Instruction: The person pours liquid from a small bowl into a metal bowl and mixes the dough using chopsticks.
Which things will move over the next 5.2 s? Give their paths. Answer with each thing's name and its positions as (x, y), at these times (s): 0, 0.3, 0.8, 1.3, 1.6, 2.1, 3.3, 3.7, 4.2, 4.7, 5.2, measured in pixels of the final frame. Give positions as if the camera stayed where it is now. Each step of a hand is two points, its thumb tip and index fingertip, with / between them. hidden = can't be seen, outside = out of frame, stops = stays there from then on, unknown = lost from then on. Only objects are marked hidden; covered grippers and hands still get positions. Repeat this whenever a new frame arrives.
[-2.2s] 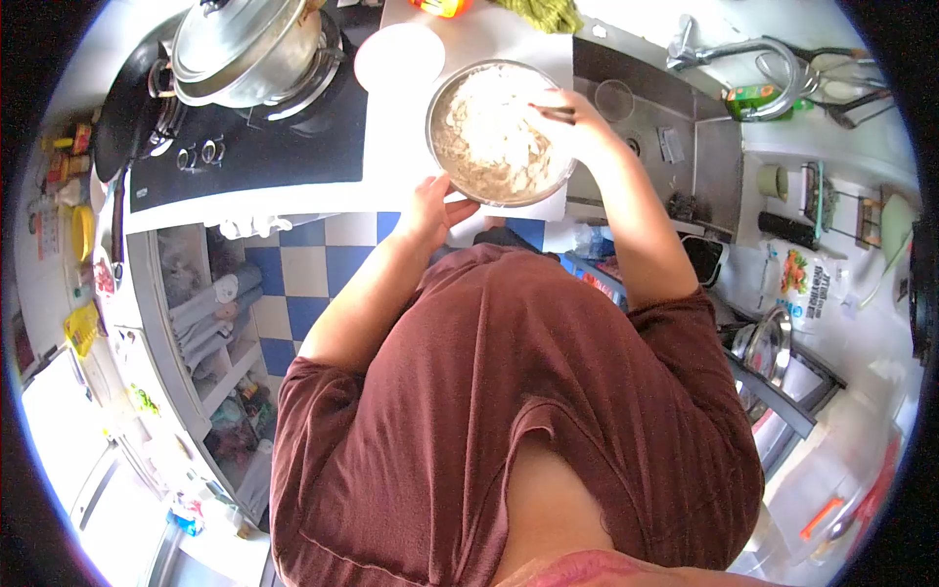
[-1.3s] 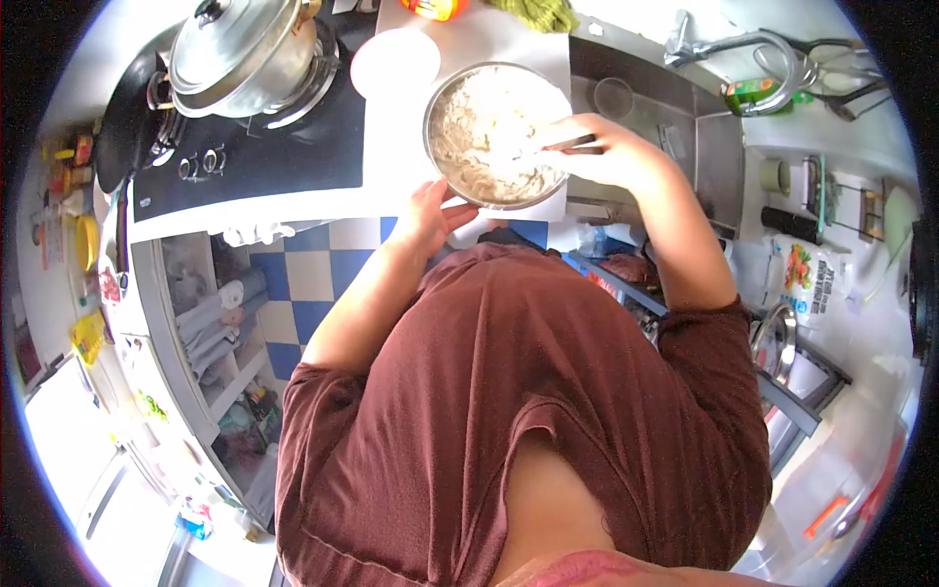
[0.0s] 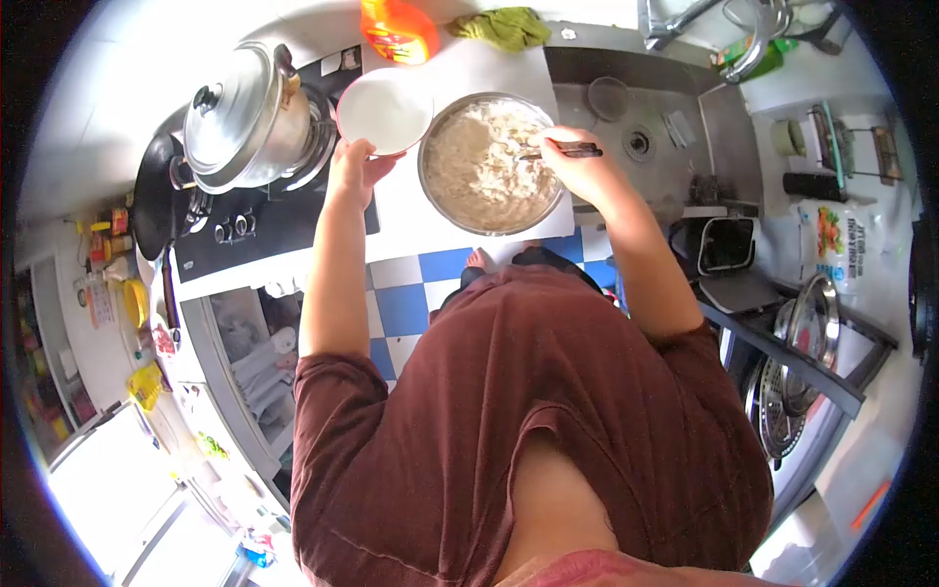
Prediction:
small white bowl: (384, 113) (404, 114) (416, 107) (421, 96) (405, 86) (407, 93) stops
pair of dark chopsticks: (562, 151) (563, 156) (565, 158) (568, 163) (578, 152) (513, 125) (544, 114) (531, 187) (547, 169) (541, 189) (556, 152)
left hand: (372, 148)/(377, 124) (382, 143)/(384, 123) (391, 133)/(380, 116) (398, 120)/(396, 105) (386, 116)/(394, 108) (395, 122)/(403, 118) (433, 171)/(435, 187) (429, 170)/(431, 185) (430, 153)/(432, 169) stops
right hand: (543, 146)/(541, 145) (547, 150)/(540, 148) (548, 151)/(540, 150) (550, 155)/(542, 151) (560, 141)/(555, 138) (489, 127)/(487, 123) (523, 112)/(523, 112) (515, 190)/(508, 183) (530, 162)/(524, 157) (518, 183)/(513, 179) (533, 141)/(528, 142)

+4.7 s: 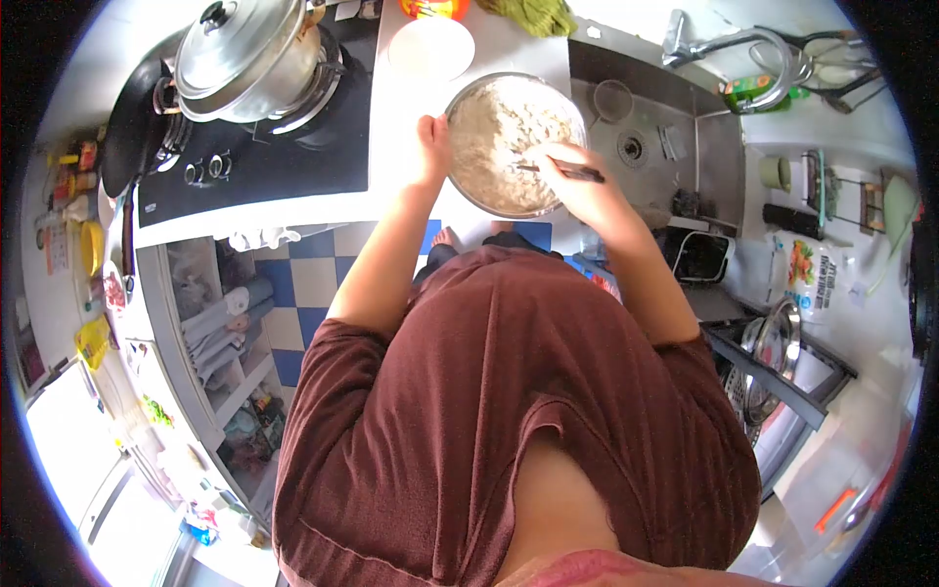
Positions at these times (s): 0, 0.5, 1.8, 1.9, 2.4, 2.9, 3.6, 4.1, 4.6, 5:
pair of dark chopsticks: (560, 170) (582, 138) (567, 155) (580, 161) (584, 143) (606, 147) (502, 121) (531, 200) (555, 151) (596, 168)
right hand: (539, 161)/(533, 156) (562, 123)/(556, 123) (553, 147)/(542, 148) (562, 150)/(552, 149) (568, 129)/(559, 132) (585, 133)/(573, 134) (504, 130)/(507, 131) (522, 200)/(514, 185) (536, 140)/(531, 135) (578, 171)/(570, 160)

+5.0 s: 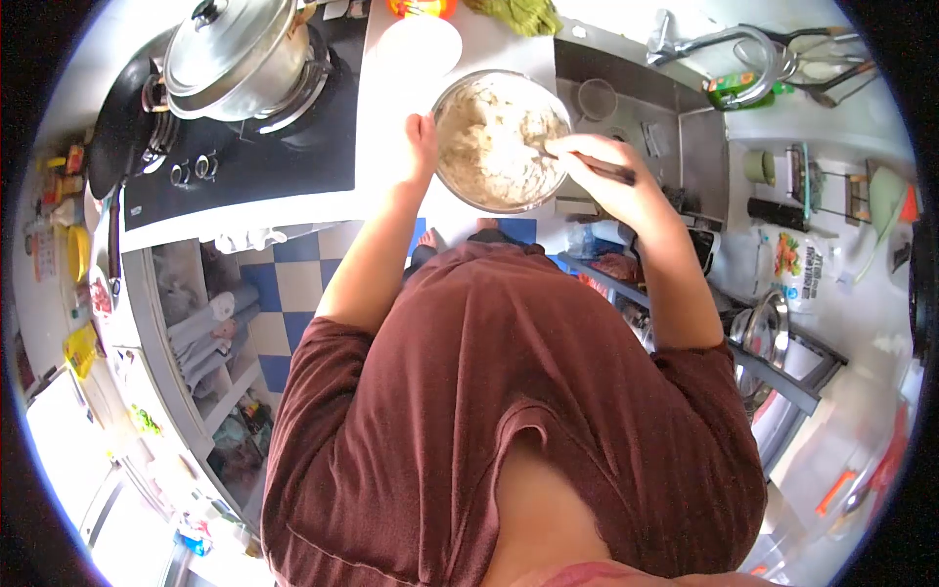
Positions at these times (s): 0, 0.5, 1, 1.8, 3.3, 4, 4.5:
small white bowl: (420, 48) (420, 48) (420, 48) (419, 49) (474, 70) (497, 62) (438, 32)
pair of dark chopsticks: (584, 161) (553, 137) (567, 155) (572, 154) (575, 154) (584, 158) (593, 125)
left hand: (426, 115)/(424, 134) (428, 114)/(426, 131) (431, 113)/(429, 128) (409, 70)/(417, 79) (431, 83)/(423, 49) (447, 76)/(452, 33) (423, 55)/(431, 53)
right hand: (566, 164)/(559, 154) (538, 131)/(530, 125) (550, 151)/(543, 152) (562, 146)/(554, 142) (563, 148)/(554, 141) (569, 151)/(562, 144) (584, 105)/(572, 109)

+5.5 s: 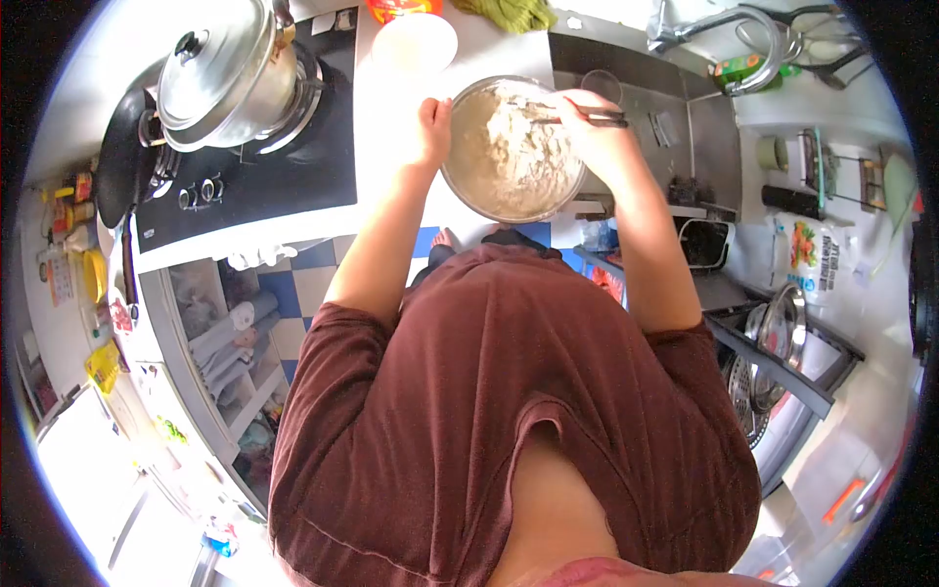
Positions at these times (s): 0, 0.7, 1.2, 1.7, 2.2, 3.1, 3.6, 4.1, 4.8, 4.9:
pair of dark chopsticks: (574, 116) (566, 195) (526, 199) (579, 138) (533, 186) (532, 183) (530, 168) (525, 162) (543, 192) (531, 190)
right hand: (558, 103)/(552, 104) (563, 201)/(552, 189) (517, 196)/(504, 185) (564, 129)/(558, 119) (523, 184)/(515, 174) (521, 180)/(510, 173) (519, 165)/(512, 160) (515, 157)/(509, 155) (532, 194)/(520, 191) (520, 196)/(508, 191)

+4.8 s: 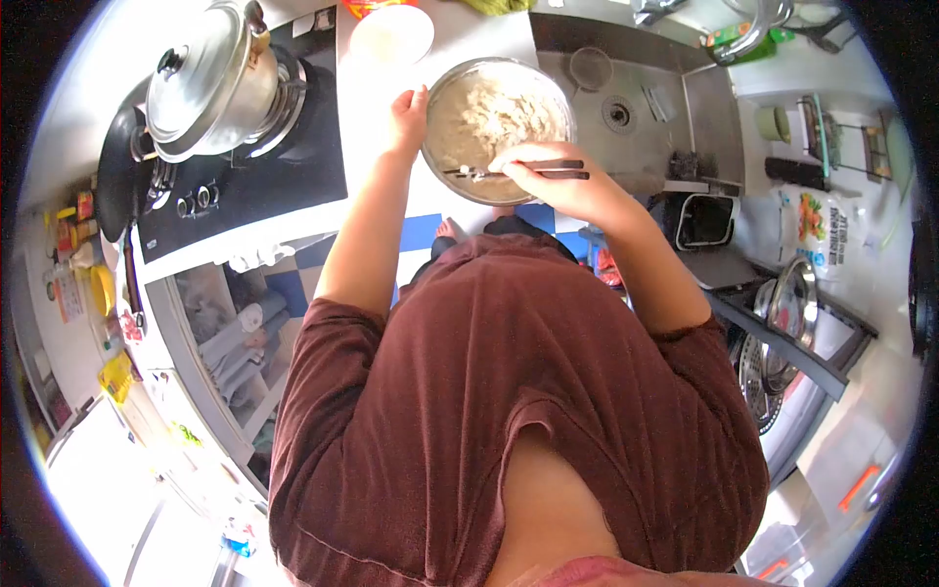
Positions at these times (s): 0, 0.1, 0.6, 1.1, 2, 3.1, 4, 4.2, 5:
metal mixing bowl with dough: (497, 131) (497, 131) (495, 131) (496, 132) (499, 130) (497, 132) (497, 131) (495, 132) (477, 118)
pair of dark chopsticks: (522, 170) (511, 169) (548, 125) (536, 100) (502, 195) (510, 154) (510, 137) (519, 136) (483, 112)
left hand: (422, 87)/(430, 103) (425, 87)/(429, 105) (425, 87)/(425, 110) (426, 87)/(426, 107) (426, 86)/(431, 102) (425, 85)/(423, 110) (424, 86)/(430, 104) (425, 86)/(423, 110) (412, 144)/(425, 161)
right hand: (510, 173)/(499, 171) (499, 176)/(488, 172) (530, 123)/(530, 114) (517, 98)/(516, 92) (492, 194)/(480, 181) (497, 155)/(489, 147) (496, 128)/(491, 119) (506, 131)/(501, 123) (486, 94)/(477, 93)

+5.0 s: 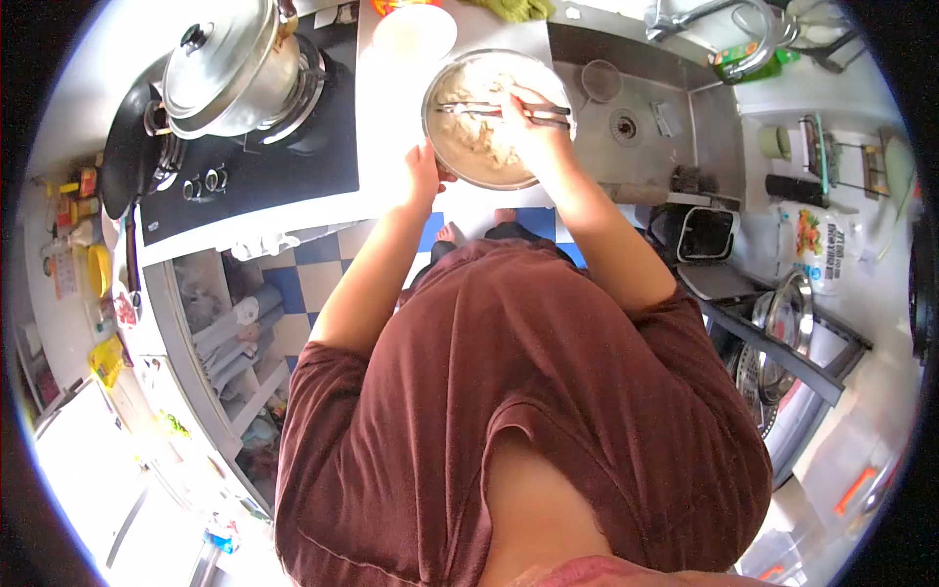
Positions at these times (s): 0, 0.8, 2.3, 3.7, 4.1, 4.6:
pair of dark chopsticks: (505, 112) (557, 94) (521, 91) (523, 133) (562, 158) (556, 104)
left hand: (430, 139)/(442, 157) (419, 84)/(417, 109) (430, 82)/(421, 112) stops
right hand: (509, 94)/(500, 93) (532, 89)/(528, 85) (510, 89)/(506, 88) (512, 138)/(502, 129) (561, 168)/(550, 159) (547, 107)/(538, 103)

